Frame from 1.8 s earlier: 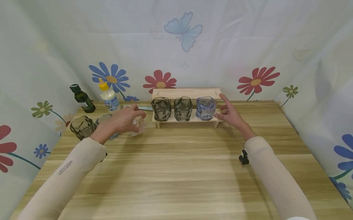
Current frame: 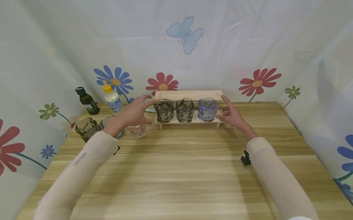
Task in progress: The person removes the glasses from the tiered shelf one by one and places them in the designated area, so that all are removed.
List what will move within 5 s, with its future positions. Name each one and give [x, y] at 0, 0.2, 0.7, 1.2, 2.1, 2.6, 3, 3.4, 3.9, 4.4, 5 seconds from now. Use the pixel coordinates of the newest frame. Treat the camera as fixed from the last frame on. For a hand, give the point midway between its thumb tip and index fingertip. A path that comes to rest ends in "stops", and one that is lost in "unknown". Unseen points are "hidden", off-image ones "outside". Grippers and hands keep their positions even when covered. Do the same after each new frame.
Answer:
smoky green glass tumbler: [164, 111] [164, 111] [165, 111] [165, 111] [164, 113] [158, 117] [151, 123] [142, 126] [128, 132] [117, 138] [102, 143]
left hand: [154, 113] [160, 112] [168, 111] [169, 113] [167, 115] [162, 119] [155, 124] [146, 126] [132, 132] [122, 135] [108, 140]

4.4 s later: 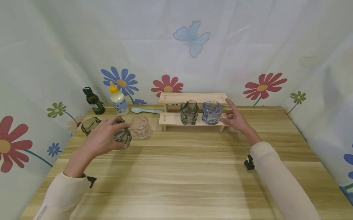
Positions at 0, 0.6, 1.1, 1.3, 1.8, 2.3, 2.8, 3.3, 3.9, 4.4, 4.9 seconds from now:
smoky green glass tumbler: [121, 137] [107, 143] [100, 147] [98, 148] [94, 151] [93, 148] [92, 147] [91, 146] [91, 146] [87, 145] [87, 145]
left hand: [126, 135] [113, 140] [106, 143] [103, 144] [98, 145] [95, 144] [94, 143] [93, 143] [91, 144] [89, 141] [99, 133]

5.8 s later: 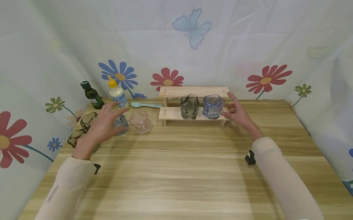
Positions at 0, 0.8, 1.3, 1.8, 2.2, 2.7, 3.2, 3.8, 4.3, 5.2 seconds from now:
left hand: [125, 118] [144, 115] [152, 113] [163, 111] [174, 111] [181, 110] [186, 110] [191, 110] [193, 110] [195, 110]

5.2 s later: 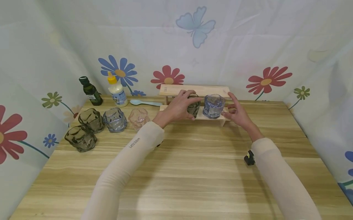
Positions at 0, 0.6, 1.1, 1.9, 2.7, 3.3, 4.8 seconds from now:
smoky green glass tumbler: [191, 106] [191, 107] [191, 107] [189, 109] [189, 110] [188, 110] [182, 116]
left hand: [195, 109] [194, 110] [194, 110] [194, 111] [195, 111] [194, 112] [187, 120]

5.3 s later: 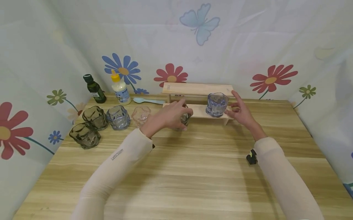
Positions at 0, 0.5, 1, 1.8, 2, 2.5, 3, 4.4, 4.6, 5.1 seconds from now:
smoky green glass tumbler: [182, 119] [178, 125] [170, 131] [156, 139] [152, 141] [141, 141] [129, 139] [117, 138] [116, 138] [114, 138]
left hand: [186, 123] [183, 129] [176, 136] [161, 143] [157, 143] [147, 144] [135, 140] [119, 137] stops

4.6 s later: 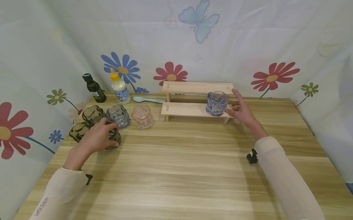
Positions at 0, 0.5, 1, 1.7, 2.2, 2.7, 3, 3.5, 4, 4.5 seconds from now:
left hand: [118, 136] [117, 136] [116, 135] [114, 129] [119, 122] [137, 115] [146, 112] [159, 110] [172, 109] [180, 108]

